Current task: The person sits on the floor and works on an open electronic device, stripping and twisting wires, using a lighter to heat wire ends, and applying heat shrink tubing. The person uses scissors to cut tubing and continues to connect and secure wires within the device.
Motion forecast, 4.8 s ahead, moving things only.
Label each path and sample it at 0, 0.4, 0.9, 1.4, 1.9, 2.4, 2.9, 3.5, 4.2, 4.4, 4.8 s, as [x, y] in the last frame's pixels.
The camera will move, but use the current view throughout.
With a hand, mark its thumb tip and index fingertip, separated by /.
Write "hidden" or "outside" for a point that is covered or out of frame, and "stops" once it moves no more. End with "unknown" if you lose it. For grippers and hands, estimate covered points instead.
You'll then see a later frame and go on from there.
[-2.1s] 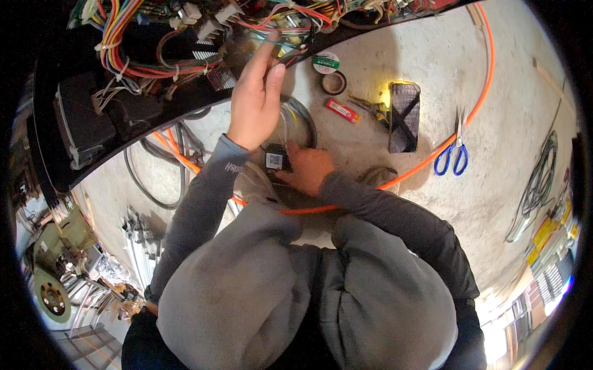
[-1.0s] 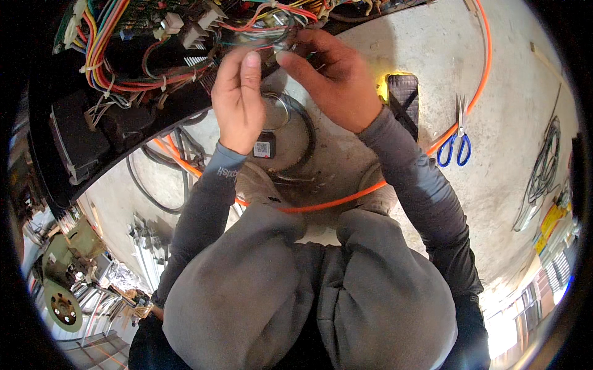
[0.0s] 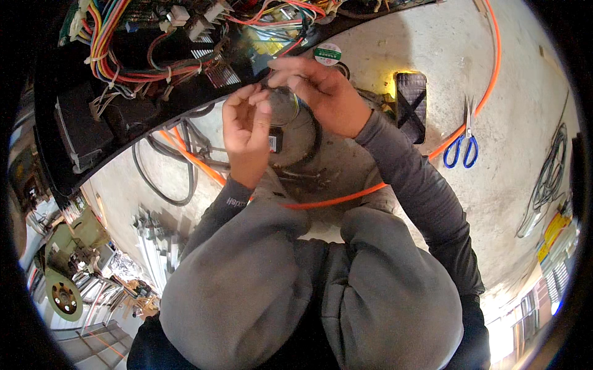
red lighter: [347, 102] [347, 102] [347, 102] [347, 102] [347, 102] [360, 98] [374, 95] [364, 99] [344, 103] stops
thin black wire: [269, 88] [299, 83] [306, 89] hidden hidden hidden [334, 99] [339, 90] [343, 96] stops
left hand: [264, 105]/[253, 88] [278, 98]/[267, 75] [301, 103]/[298, 87] [304, 102]/[313, 87] [279, 99]/[281, 83] [294, 77]/[289, 73] [330, 94]/[329, 99] [330, 97]/[328, 97] [336, 105]/[332, 105] stops
right hand: [294, 81]/[277, 72] [314, 93]/[312, 83] [318, 99]/[320, 86] [312, 130]/[316, 119] [282, 109]/[289, 100] [316, 101]/[321, 95] [380, 100]/[368, 95] [355, 95]/[353, 105] [342, 109]/[345, 102] [340, 108]/[344, 104] [341, 109]/[348, 107]

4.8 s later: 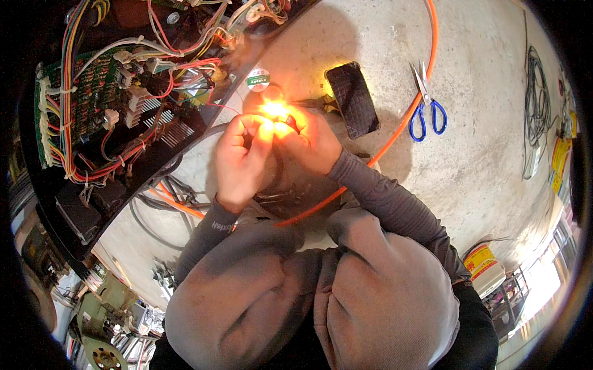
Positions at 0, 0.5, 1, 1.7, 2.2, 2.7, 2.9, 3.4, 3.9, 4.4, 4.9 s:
red lighter: [289, 121] [288, 122] [288, 122] [292, 136] [300, 138] stops
thin black wire: [271, 119] [271, 119] [269, 118] [276, 125] [278, 128] [246, 114] [251, 115] [252, 111] [232, 99] [220, 98] [213, 94]
left hand: [268, 128]/[268, 128] [268, 127]/[268, 126] [266, 126]/[266, 126] [271, 133]/[268, 133] [273, 136]/[270, 132] [237, 121]/[246, 125] [238, 117]/[250, 114] [228, 109]/[202, 94] [212, 96]/[204, 90] [203, 101]/[199, 88] [206, 107]/[204, 95]
right hand: [277, 130]/[286, 124] [273, 132]/[284, 126] [271, 131]/[283, 126] [301, 132]/[285, 114] [292, 135]/[292, 127] [400, 69]/[402, 59] [262, 119]/[267, 114] [247, 97]/[247, 93] [228, 78]/[228, 77] [221, 83]/[217, 80] [221, 93]/[218, 83]

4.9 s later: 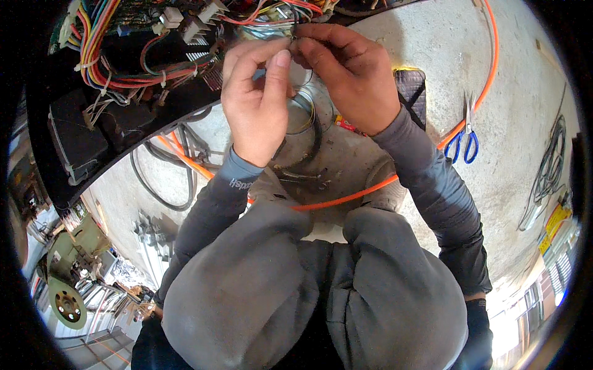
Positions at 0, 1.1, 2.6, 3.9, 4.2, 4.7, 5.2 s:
left hand: [283, 57]/[282, 44] [288, 45]/[288, 28] [290, 46]/[293, 40] [291, 47]/[282, 32] [279, 42]/[280, 28] [275, 36]/[280, 25] [277, 40]/[268, 51]
right hand: [307, 48]/[302, 37] [311, 47]/[322, 34] [316, 54]/[316, 43] [299, 41]/[296, 41] [306, 36]/[298, 40] [310, 53]/[308, 45] [307, 58]/[302, 58]

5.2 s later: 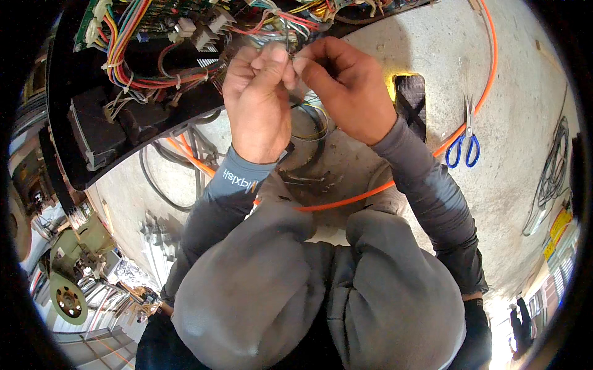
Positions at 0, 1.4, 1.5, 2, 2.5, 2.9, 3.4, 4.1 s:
left hand: [279, 49]/[271, 60] [288, 61]/[283, 53] [287, 62]/[281, 54] [285, 59]/[284, 57] [284, 59]/[274, 53] [283, 60]/[268, 50] [288, 62]/[272, 50] [288, 64]/[283, 49]
right hand: [306, 65]/[302, 66] [305, 62]/[303, 47] [307, 61]/[308, 48] [298, 66]/[305, 53] [299, 65]/[301, 50] [296, 61]/[295, 55] [305, 60]/[304, 64] [300, 55]/[294, 54]

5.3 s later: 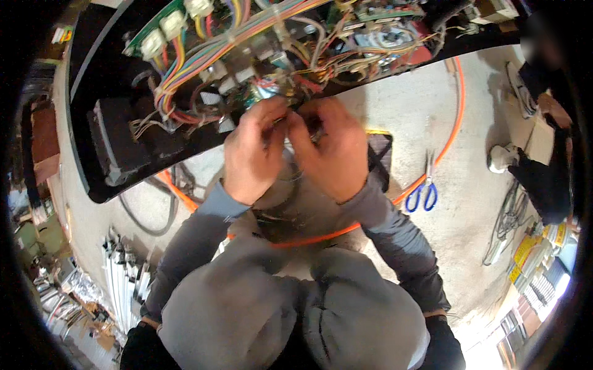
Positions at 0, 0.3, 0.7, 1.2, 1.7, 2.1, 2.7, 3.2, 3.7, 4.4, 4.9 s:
left hand: [281, 125]/[274, 99] [287, 121]/[286, 108] [284, 119]/[284, 111] [276, 120]/[280, 110] [275, 118]/[274, 103] [276, 123]/[275, 113] [281, 122]/[282, 109] [281, 118]/[277, 111] [280, 119]/[278, 112] [274, 119]/[274, 108] [276, 119]/[266, 97]
right hand: [295, 121]/[308, 114] [303, 122]/[311, 116] [298, 122]/[307, 116] [296, 119]/[302, 114] [290, 120]/[289, 112] [293, 120]/[292, 118] [299, 118]/[302, 115] [310, 114]/[317, 107] [298, 117]/[302, 114] [293, 122]/[295, 115] [295, 120]/[300, 112]

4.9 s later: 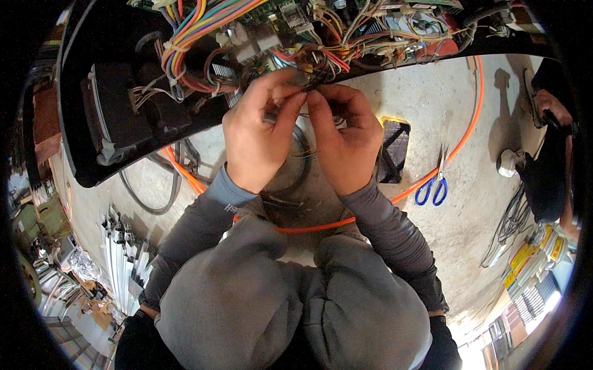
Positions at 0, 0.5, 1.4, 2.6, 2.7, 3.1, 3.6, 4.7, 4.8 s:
left hand: [293, 98]/[285, 73] [295, 96]/[290, 78] [295, 96]/[299, 83] [306, 81]/[305, 68] [302, 79]/[299, 72] [274, 86]/[277, 80] [264, 87]/[267, 76] [288, 107]/[287, 89] [296, 101]/[291, 89]
right hand: [315, 100]/[321, 92] [314, 103]/[316, 90] [311, 101]/[314, 92] [308, 95]/[316, 87] [316, 99]/[322, 84] [297, 101]/[306, 90] [293, 92]/[295, 82] [302, 103]/[296, 87] [315, 98]/[309, 91]

